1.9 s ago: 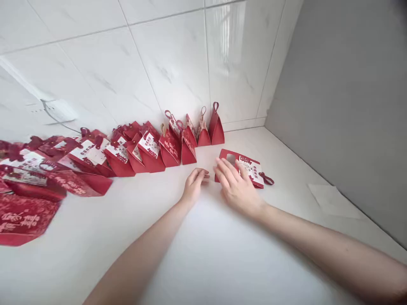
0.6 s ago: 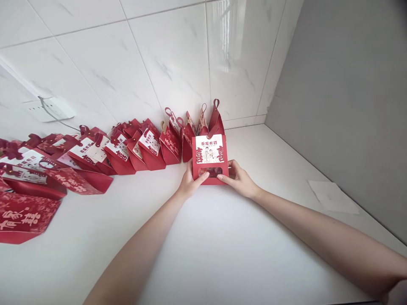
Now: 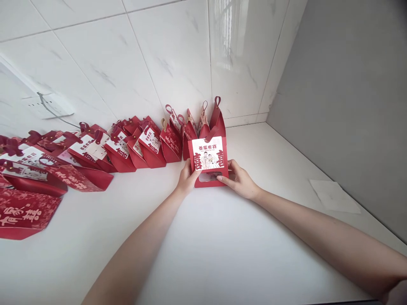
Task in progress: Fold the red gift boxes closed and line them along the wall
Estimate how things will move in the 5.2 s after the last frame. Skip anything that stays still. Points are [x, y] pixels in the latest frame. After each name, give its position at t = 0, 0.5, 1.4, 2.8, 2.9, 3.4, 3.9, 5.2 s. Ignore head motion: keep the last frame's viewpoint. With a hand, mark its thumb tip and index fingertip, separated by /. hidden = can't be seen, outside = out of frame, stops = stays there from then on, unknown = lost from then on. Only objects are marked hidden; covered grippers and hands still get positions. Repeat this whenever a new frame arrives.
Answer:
red gift box with white label and window: [209, 161] [210, 161] [210, 164] [222, 179] [222, 178] [222, 178] [223, 178] [226, 187]
left hand: [201, 166]/[200, 159] [190, 162]/[200, 157] [201, 166]/[202, 158] [214, 179]/[219, 166] [214, 179]/[219, 165] [214, 178]/[218, 163] [214, 178]/[219, 165] [223, 172]/[219, 174]
right hand: [220, 176]/[222, 169] [225, 168]/[223, 167] [224, 171]/[222, 168] [230, 178]/[225, 166] [231, 176]/[226, 164] [232, 175]/[224, 165] [232, 175]/[224, 166] [226, 175]/[230, 169]

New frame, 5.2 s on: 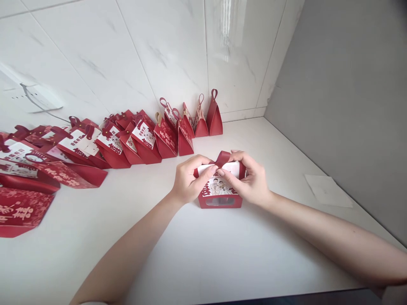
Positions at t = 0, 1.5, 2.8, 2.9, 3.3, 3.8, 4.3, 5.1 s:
red gift box with white label and window: [220, 184] [219, 182] [207, 155] [207, 155] [207, 154] [208, 155] [208, 155] [205, 160]
left hand: [217, 168]/[213, 171] [211, 167]/[212, 162] [195, 161]/[200, 153] [194, 161]/[200, 153] [196, 161]/[200, 153] [197, 162]/[201, 153] [198, 162]/[201, 153] [218, 178]/[218, 177]
right hand: [220, 171]/[225, 165] [226, 167]/[225, 146] [221, 164]/[219, 148] [221, 164]/[217, 150] [221, 164]/[218, 150] [221, 164]/[218, 150] [221, 164]/[217, 152] [215, 181]/[223, 146]

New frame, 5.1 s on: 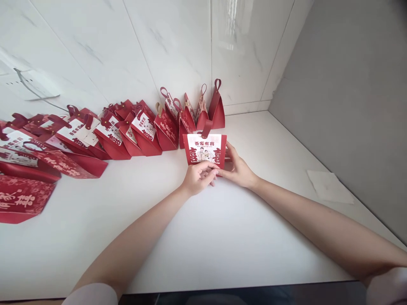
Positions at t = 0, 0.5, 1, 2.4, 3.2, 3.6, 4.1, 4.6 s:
right hand: [215, 174]/[224, 139] [215, 173]/[222, 142] [214, 173]/[221, 142] [214, 175]/[220, 144] stops

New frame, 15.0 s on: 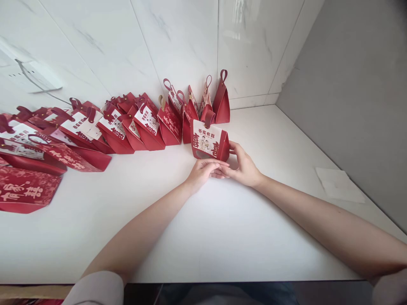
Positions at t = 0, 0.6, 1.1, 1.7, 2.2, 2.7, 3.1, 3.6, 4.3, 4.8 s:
red gift box with white label and window: [209, 141] [206, 144] [206, 140] [208, 148] [209, 150] [210, 148] [211, 148] [211, 148] [210, 147] [224, 139]
left hand: [220, 164]/[228, 165] [231, 170]/[231, 167] [220, 161]/[215, 151] [205, 153]/[201, 138] [209, 155]/[202, 145] [209, 156]/[202, 144] [209, 156]/[202, 144] [210, 156]/[203, 144] [203, 150]/[196, 137] [226, 170]/[221, 164]
right hand: [220, 167]/[224, 142] [225, 167]/[217, 149] [225, 161]/[217, 149] [217, 170]/[220, 185] [220, 166]/[225, 183] [231, 175]/[245, 188] [235, 188]/[253, 199] [235, 189]/[253, 200] [218, 173]/[231, 186] [222, 167]/[235, 177]

